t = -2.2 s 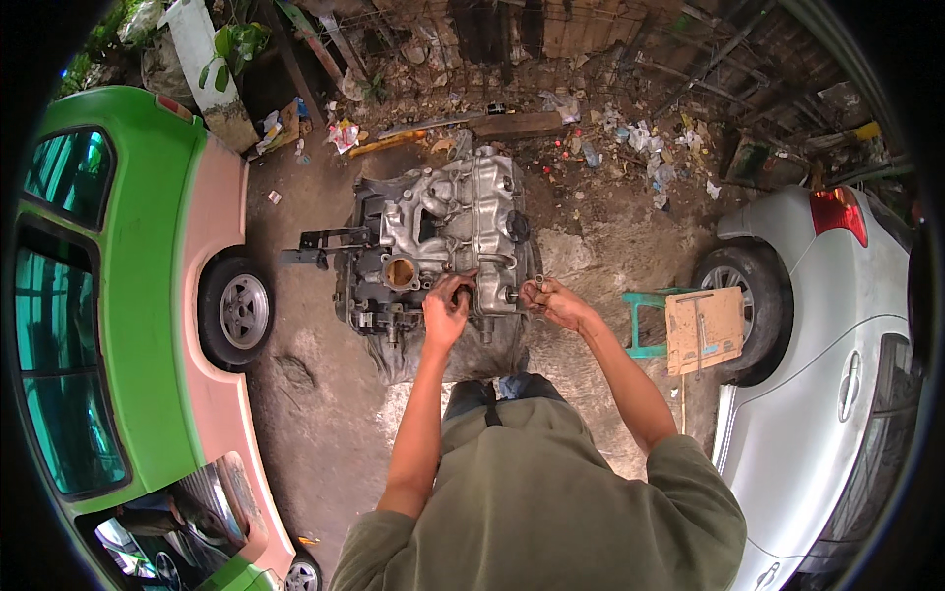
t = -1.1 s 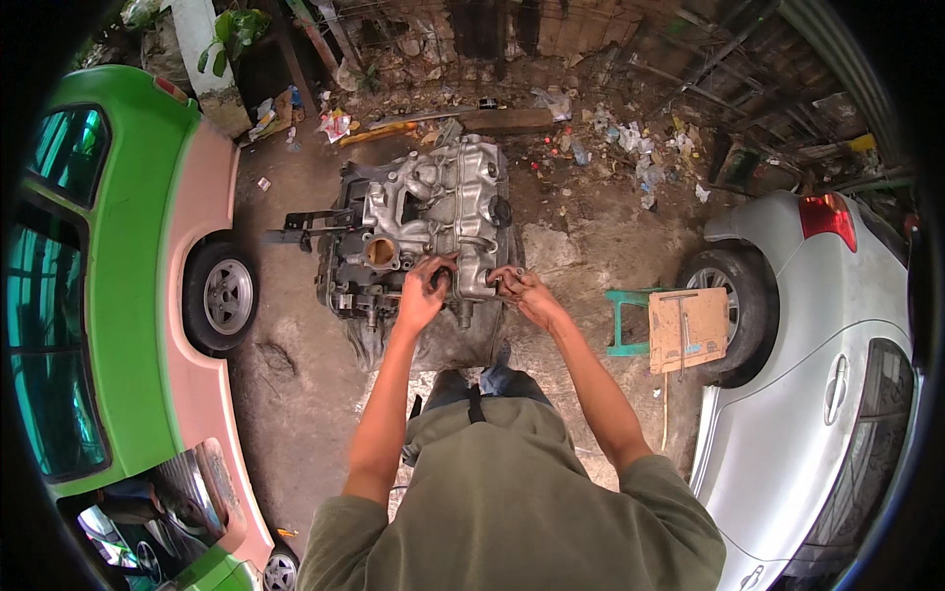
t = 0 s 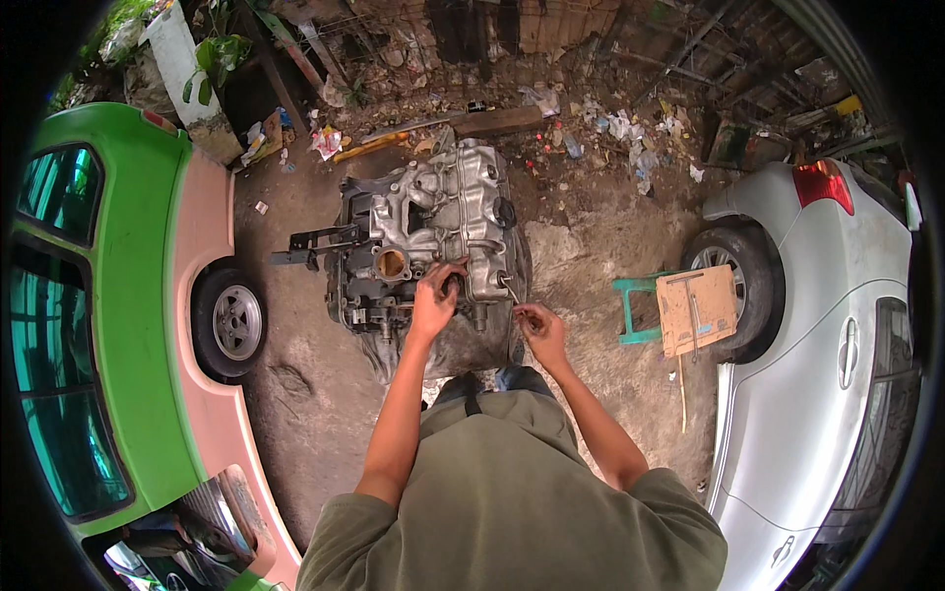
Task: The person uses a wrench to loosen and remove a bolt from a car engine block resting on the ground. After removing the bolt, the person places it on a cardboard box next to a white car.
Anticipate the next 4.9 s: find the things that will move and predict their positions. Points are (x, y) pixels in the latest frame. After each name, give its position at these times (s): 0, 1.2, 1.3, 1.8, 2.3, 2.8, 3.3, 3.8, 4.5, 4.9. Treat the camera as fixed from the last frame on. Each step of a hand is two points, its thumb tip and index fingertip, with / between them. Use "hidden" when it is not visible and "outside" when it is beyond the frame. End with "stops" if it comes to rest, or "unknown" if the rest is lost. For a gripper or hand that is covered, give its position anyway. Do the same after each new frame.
Y-shaped socket wrench: (514, 298) (512, 279) (510, 282) (509, 280) (510, 284) (510, 287) (510, 285) (514, 285) (518, 290) (511, 282)
right hand: (520, 318)/(519, 306) (503, 273)/(506, 278) (503, 272)/(504, 280) (501, 268)/(503, 283) (500, 273)/(505, 290) (508, 269)/(509, 279) (510, 266)/(509, 280) (517, 269)/(510, 268) (524, 298)/(511, 286) (501, 277)/(508, 290)

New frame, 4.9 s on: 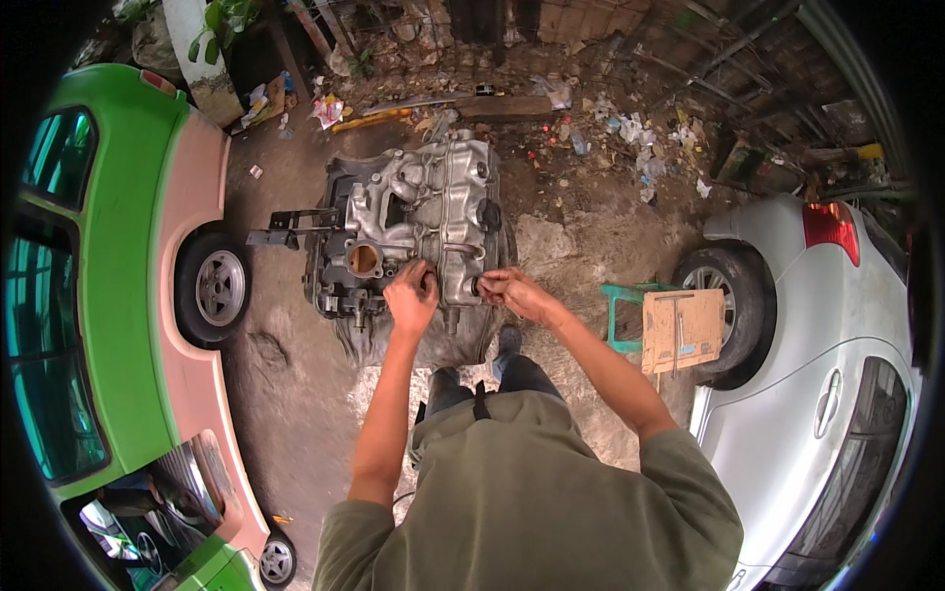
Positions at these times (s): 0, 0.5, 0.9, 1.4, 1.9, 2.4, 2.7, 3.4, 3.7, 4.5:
Y-shaped socket wrench: (489, 287) (482, 284) (647, 250) (598, 293) (593, 352) (648, 411) (675, 420) (704, 434) (708, 436) (724, 423)
long metal bolt: hidden hidden hidden hidden (584, 339) (647, 389) (678, 401) (712, 411) (720, 413) (736, 408)
left hand: (426, 277)/(427, 272) (433, 266)/(431, 264) (429, 266)/(427, 269) (437, 280)/(439, 273) (544, 327)/(552, 320) (623, 376)/(636, 376) (660, 389)/(674, 390) (704, 402)/(705, 396) (713, 404)/(714, 398) (729, 401)/(737, 399)
right hand: (479, 280)/(485, 294) (473, 266)/(477, 286) (646, 236)/(638, 237) (606, 272)/(606, 289) (607, 333)/(601, 345) (668, 410)/(654, 383) (693, 421)/(679, 392) (725, 433)/(714, 406) (725, 434)/(720, 417) (736, 420)/(731, 409)

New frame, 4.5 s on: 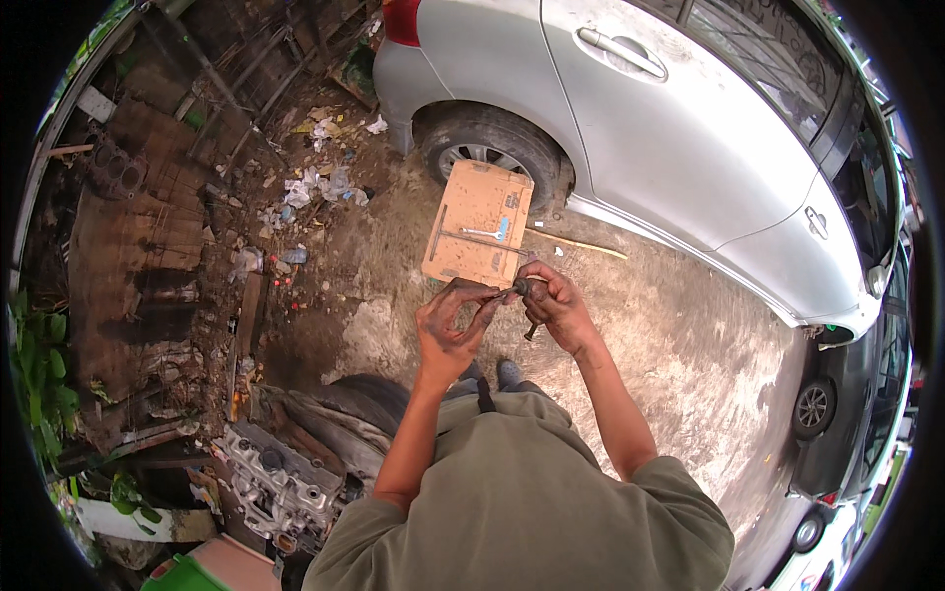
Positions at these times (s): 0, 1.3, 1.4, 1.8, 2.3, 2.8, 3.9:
Y-shaped socket wrench: (530, 301) (514, 260) (513, 269) (507, 267) (503, 232) (497, 234) (405, 448)
long metal bolt: (502, 294) (480, 253) (483, 262) (483, 260) (485, 226) (481, 205) hidden
left hand: (487, 303)/(487, 293) (469, 267)/(467, 262) (471, 270)/(470, 266) (477, 265)/(476, 263) (476, 235)/(476, 225) (475, 246)/(480, 237) (373, 462)/(370, 460)
right hand: (532, 283)/(520, 279) (504, 249)/(499, 249) (503, 261)/(502, 256) (498, 265)/(500, 261) (494, 228)/(498, 226) (498, 212)/(496, 203) (407, 451)/(403, 451)

